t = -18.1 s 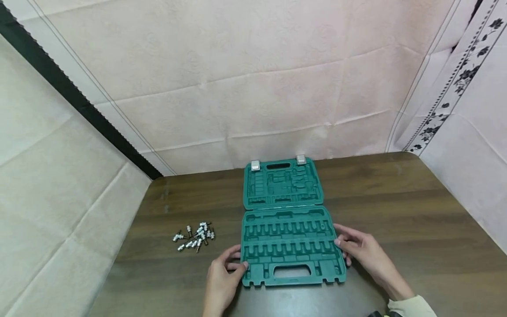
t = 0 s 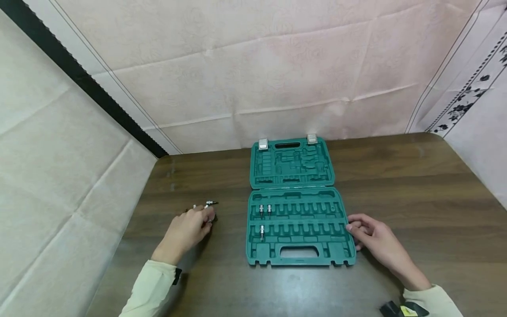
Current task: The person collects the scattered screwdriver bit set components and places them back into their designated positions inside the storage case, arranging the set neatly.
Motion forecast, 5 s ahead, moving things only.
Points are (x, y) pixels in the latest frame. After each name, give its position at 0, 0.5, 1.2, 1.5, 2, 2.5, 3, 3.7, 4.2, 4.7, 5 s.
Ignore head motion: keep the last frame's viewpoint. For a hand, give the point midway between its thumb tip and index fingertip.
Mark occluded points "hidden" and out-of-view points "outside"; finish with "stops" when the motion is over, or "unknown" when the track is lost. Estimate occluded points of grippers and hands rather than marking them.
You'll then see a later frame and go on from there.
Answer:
silver socket bit: (212, 221) (216, 220) (236, 220) (249, 221) (268, 229) (272, 230) stops
left hand: (208, 224) (216, 223) (236, 221) (248, 223) (267, 229) (270, 227) (272, 227) (269, 224) (232, 200) (210, 208) (208, 207)

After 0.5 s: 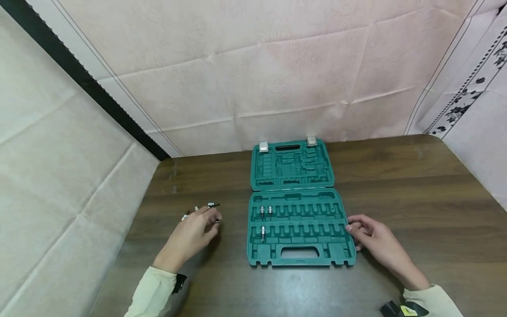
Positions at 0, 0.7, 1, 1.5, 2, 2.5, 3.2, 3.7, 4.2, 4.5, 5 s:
silver socket bit: (217, 221) (237, 220) (250, 222) (268, 230) (273, 231) stops
left hand: (217, 224) (237, 222) (249, 224) (268, 229) (271, 227) (272, 227) (270, 224) (233, 201) (212, 209) (210, 209) (213, 200)

